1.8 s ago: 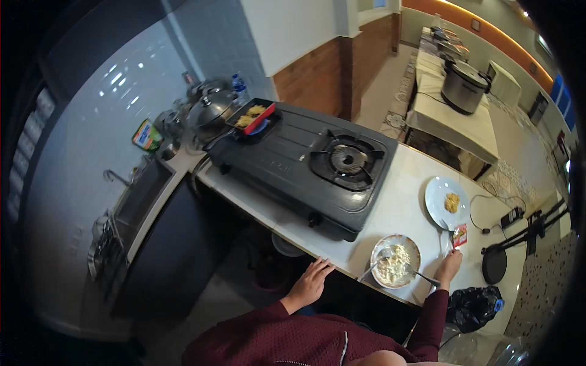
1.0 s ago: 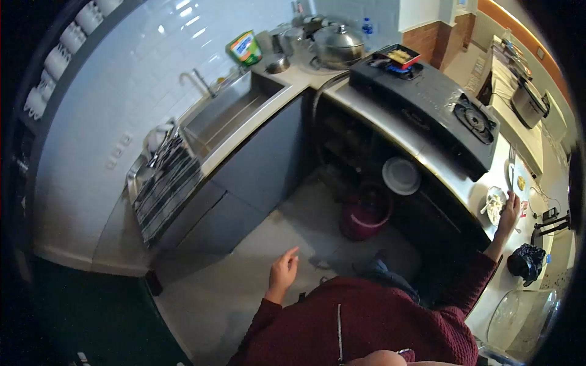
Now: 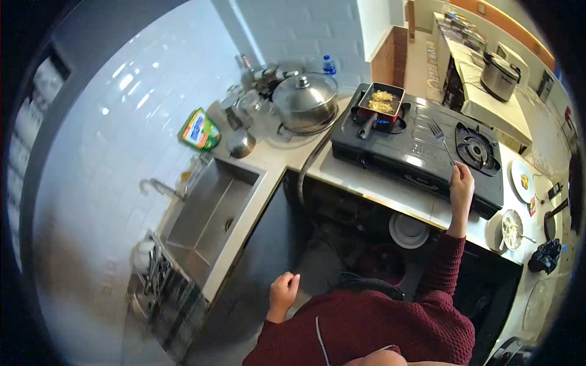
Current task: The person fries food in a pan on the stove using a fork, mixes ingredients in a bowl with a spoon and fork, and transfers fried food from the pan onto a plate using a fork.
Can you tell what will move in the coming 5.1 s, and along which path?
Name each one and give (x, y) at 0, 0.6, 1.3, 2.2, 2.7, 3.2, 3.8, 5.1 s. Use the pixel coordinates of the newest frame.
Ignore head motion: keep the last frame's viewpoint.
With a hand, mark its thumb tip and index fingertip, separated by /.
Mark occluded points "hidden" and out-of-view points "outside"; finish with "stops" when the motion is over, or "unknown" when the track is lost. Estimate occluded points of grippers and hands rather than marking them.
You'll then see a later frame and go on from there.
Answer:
metal fork: (444, 145) (406, 131) (393, 86) (390, 97) (385, 86) (387, 77) (383, 82) (388, 91)
golden fritter: (384, 97) (384, 97) (384, 97) (383, 96) (380, 86) (377, 81) stops
left hand: (299, 275)/(292, 281) (337, 159)/(338, 162) (358, 128)/(359, 141) stops
right hand: (456, 167)/(453, 164) (415, 153)/(415, 147) (402, 91)/(402, 93) (399, 98)/(398, 100) (396, 87)/(394, 89) (396, 83)/(395, 81) (389, 87)/(389, 85) (403, 90)/(405, 91)

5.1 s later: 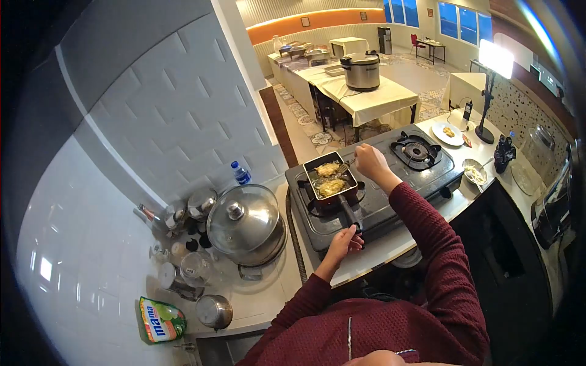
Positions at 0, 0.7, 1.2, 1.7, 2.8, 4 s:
metal fork: (344, 167) (351, 167) (348, 180) (347, 173) (344, 165) (341, 170)
right hand: (360, 157)/(360, 157) (359, 156)/(364, 156) (359, 170)/(361, 169) (359, 163)/(362, 170) (357, 156)/(356, 157) (352, 168)/(348, 166)

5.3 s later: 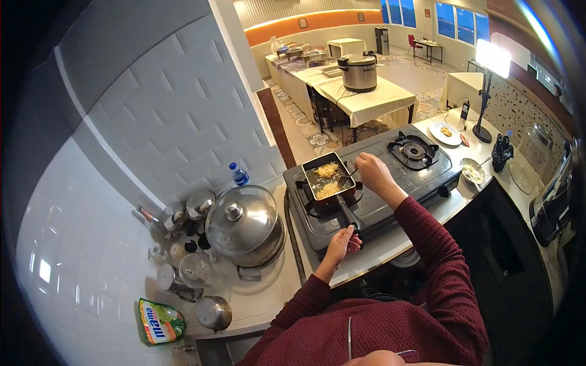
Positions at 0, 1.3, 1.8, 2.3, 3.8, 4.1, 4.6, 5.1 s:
metal fork: (350, 176) (346, 167) (340, 165) (335, 164) (331, 166) (338, 168) (328, 171) (328, 169)
right hand: (362, 167)/(360, 167) (360, 166)/(356, 163) (353, 162)/(349, 160) (346, 163)/(344, 162) (332, 163)/(337, 163) (340, 159)/(345, 159) (329, 167)/(334, 167) (331, 168)/(335, 167)

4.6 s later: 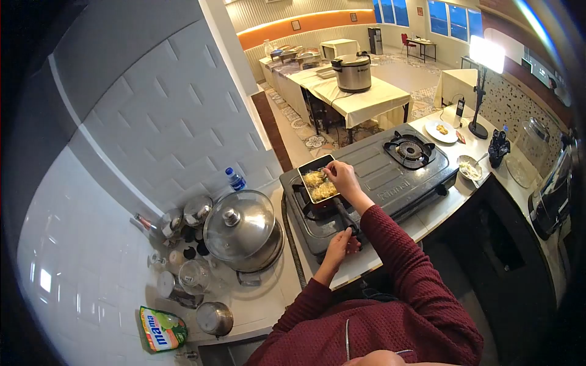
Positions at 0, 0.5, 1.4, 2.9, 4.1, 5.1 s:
metal fork: (324, 174) (324, 172) (338, 186) (343, 184) (338, 189) (336, 188)
right hand: (325, 169)/(330, 169) (327, 170)/(331, 170) (345, 186)/(348, 185) (350, 185)/(352, 183) (346, 190)/(349, 190) (346, 192)/(347, 189)

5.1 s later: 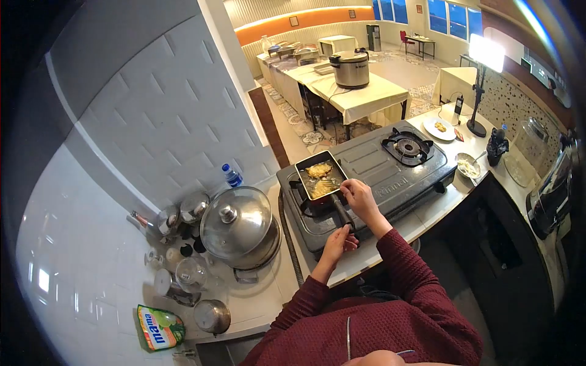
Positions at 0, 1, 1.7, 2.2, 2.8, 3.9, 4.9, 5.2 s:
metal fork: (334, 185) (348, 178) (336, 184) (329, 170) (323, 174) (335, 188) stops
golden fritter: (321, 188) (332, 183) (322, 188) stops
right hand: (343, 188)/(345, 186) (358, 180)/(359, 178) (346, 183)/(347, 182) (338, 173)/(334, 169) (333, 179)/(328, 174) (351, 191)/(347, 189) (351, 196)/(346, 193) (349, 197)/(344, 193)

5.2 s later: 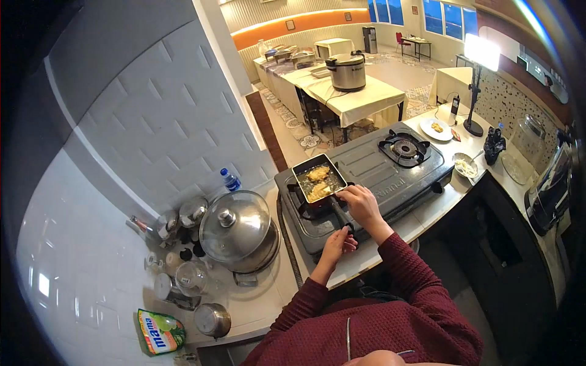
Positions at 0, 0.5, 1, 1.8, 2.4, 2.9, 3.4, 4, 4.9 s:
metal fork: (332, 192) (346, 182) (341, 187) (343, 189) (342, 188) (333, 192) (349, 188) (422, 240) (530, 292)
golden fritter: (318, 191) (331, 186) (325, 188) (328, 188) (326, 188) (319, 192) (324, 190) (324, 190) hidden
left hand: (344, 227)/(351, 236) (344, 227)/(352, 236) (345, 227)/(351, 236) (344, 227)/(351, 236) (344, 226)/(351, 236) (344, 227)/(351, 236) (346, 237)/(350, 244) (396, 288)/(396, 293) (510, 301)/(508, 306)
right hand: (347, 199)/(342, 195) (362, 190)/(356, 186) (355, 195)/(350, 192) (358, 194)/(352, 191) (355, 198)/(349, 194) (349, 201)/(343, 196) (362, 196)/(359, 191) (447, 251)/(439, 247) (531, 306)/(530, 301)

